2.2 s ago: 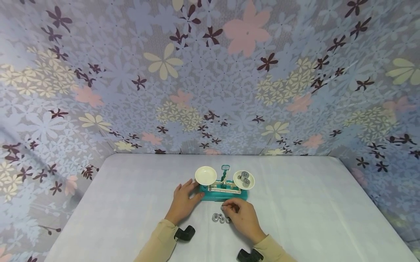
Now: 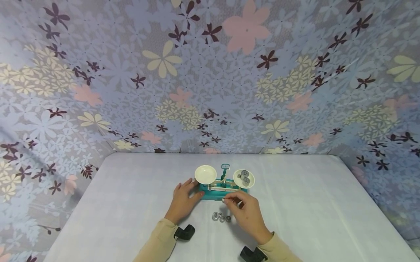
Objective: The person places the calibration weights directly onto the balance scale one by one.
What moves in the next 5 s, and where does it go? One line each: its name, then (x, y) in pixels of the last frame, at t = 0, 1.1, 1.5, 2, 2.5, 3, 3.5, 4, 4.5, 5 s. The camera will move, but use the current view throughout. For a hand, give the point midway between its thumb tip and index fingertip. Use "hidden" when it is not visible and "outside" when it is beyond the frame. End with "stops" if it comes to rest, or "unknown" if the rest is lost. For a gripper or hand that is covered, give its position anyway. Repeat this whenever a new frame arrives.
small silver calibration weight: (223, 200) (232, 187) (234, 185) (236, 181) (238, 180) stops
right hand: (229, 197) (238, 186) (240, 183) (242, 181) stops

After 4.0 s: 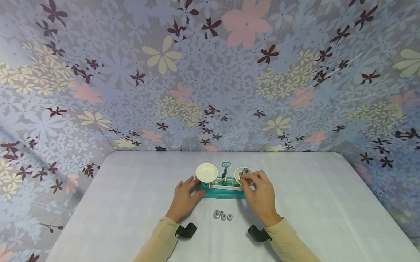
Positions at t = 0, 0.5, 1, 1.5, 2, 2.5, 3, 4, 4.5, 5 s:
right hand: (246, 178) (247, 176) (246, 177) (239, 183) (237, 189) (237, 194) (233, 202) (232, 210) (233, 214) (233, 214)

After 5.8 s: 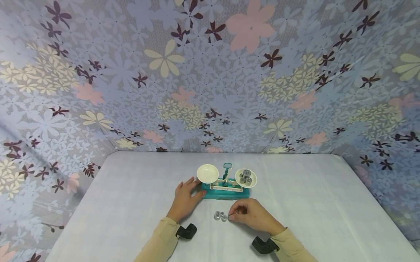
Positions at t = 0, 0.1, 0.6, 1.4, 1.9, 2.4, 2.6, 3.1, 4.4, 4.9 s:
medium silver calibration weight: (230, 218) (230, 217) (229, 215) (228, 209) (225, 206) (224, 203) (223, 201) (220, 196) (209, 184) (206, 179)
right hand: (234, 214) (234, 213) (235, 209) (232, 206) (232, 203) (230, 200) (229, 199) (226, 194) (215, 182) (212, 178)

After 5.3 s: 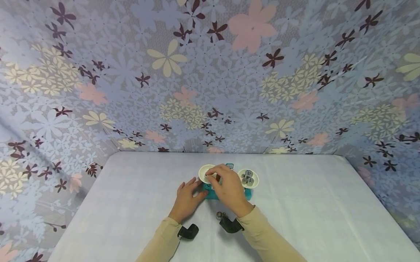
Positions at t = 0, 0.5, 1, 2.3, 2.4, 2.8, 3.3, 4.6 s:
right hand: (212, 175) (209, 173) (209, 172) (217, 184) (217, 186) (220, 193) (221, 202) (223, 213)

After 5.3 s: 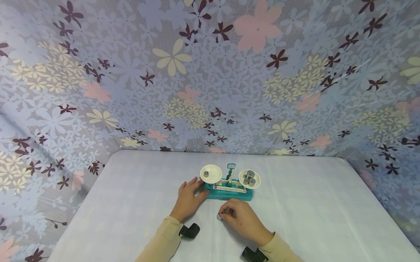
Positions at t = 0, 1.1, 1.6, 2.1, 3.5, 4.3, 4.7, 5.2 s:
large silver calibration weight: (220, 216) (217, 207) (215, 200) (215, 193) (214, 180) (213, 176) (212, 173) (211, 171)
right hand: (225, 213) (222, 203) (220, 196) (219, 190) (219, 176) (217, 172) (217, 170) (215, 169)

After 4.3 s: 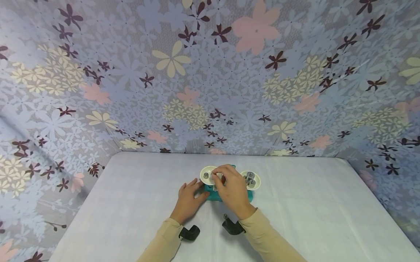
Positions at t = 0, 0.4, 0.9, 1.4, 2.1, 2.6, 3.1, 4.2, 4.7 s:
right hand: (217, 174) (216, 172) (215, 170) (215, 169) (215, 168) (216, 169) (221, 178) (228, 201) (231, 208)

